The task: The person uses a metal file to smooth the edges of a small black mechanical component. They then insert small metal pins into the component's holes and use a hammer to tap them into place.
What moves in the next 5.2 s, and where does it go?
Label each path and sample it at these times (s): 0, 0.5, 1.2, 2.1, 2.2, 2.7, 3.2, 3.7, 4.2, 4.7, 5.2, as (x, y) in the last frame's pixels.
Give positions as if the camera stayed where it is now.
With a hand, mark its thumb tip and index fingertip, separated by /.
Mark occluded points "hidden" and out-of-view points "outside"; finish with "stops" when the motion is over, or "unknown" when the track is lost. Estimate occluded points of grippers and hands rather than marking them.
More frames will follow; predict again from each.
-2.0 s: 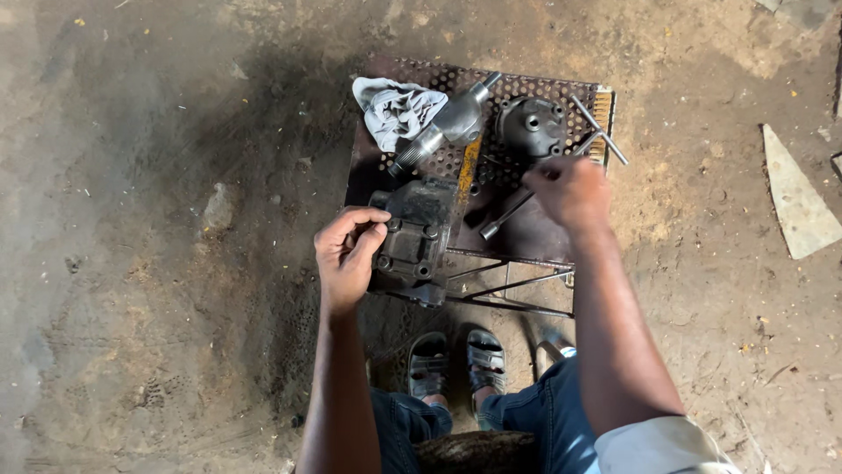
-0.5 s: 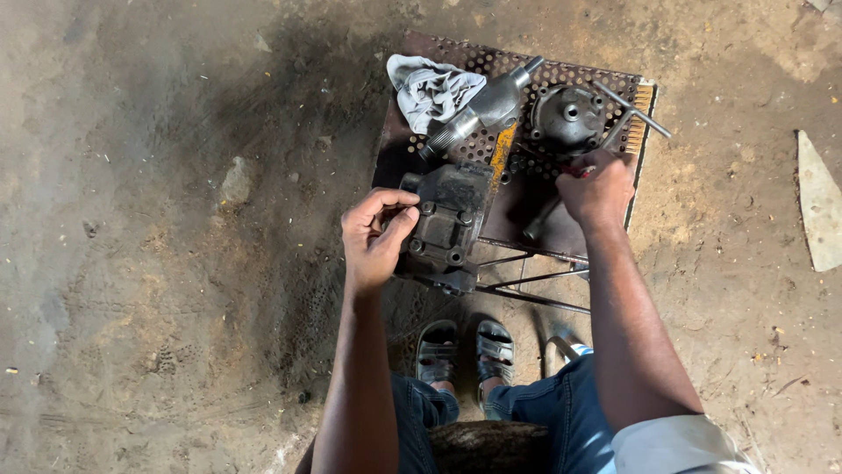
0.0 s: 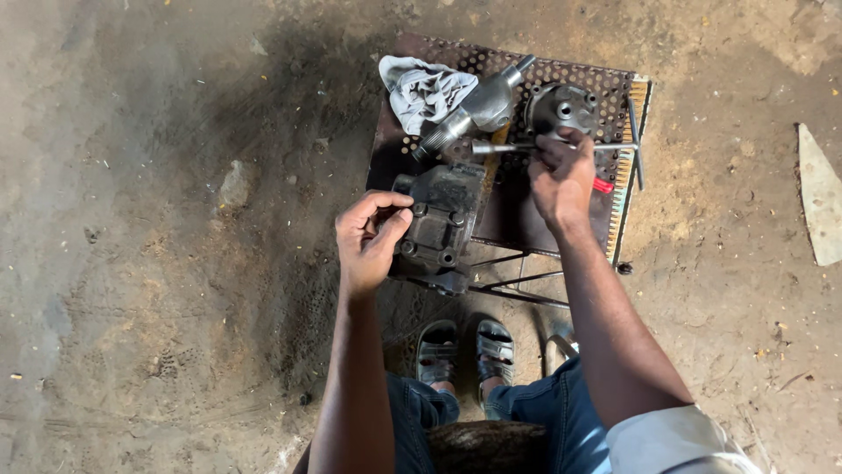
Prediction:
left hand: (408, 211)/(409, 202) (407, 211)/(408, 200) (411, 210)/(411, 201) (410, 210)/(409, 198) (410, 210)/(409, 198) (410, 211)/(409, 198) (410, 215)/(408, 195) (417, 228)/(418, 210) (457, 245)/(446, 231) stops
right hand: (537, 163)/(559, 131) (534, 169)/(519, 145) (553, 184)/(564, 175) (463, 254)/(454, 240) (459, 258)/(451, 242) (453, 265)/(450, 245) (453, 265)/(446, 242) (456, 267)/(447, 242) (474, 221)/(462, 196) (483, 207)/(469, 182) (479, 209)/(467, 184)

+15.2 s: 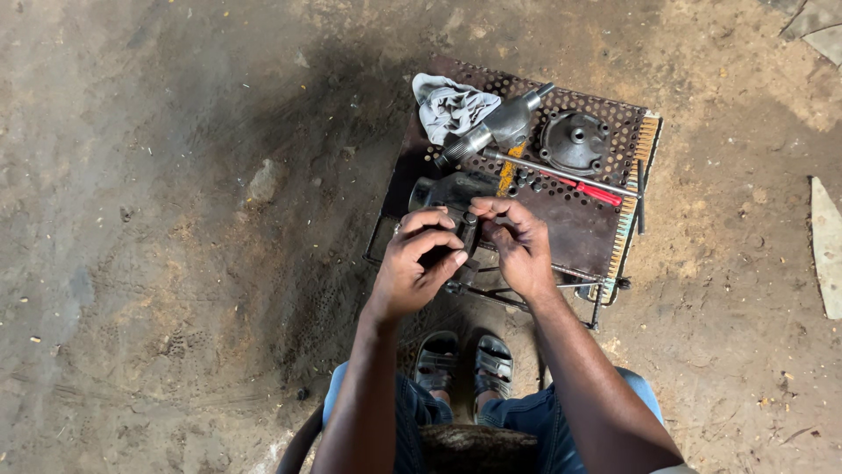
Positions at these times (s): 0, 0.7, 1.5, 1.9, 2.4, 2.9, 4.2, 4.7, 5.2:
T-handle socket wrench: (563, 174) (563, 174) (563, 174) (563, 174) (563, 174) (563, 174) (571, 113) (504, 97) hidden
left hand: (464, 256)/(457, 244) (426, 231)/(423, 219) (433, 244)/(427, 232) (427, 221)/(423, 204) (437, 207)/(432, 201) (425, 207)/(425, 192) (425, 185)/(442, 171) (442, 198)/(449, 178) (453, 219)/(451, 174)
right hand: (492, 230)/(480, 207) (479, 220)/(475, 207) (472, 221)/(473, 212) (469, 226)/(470, 217) (467, 224)/(470, 215) (637, 177)/(642, 161) (694, 29)/(704, 47) unknown

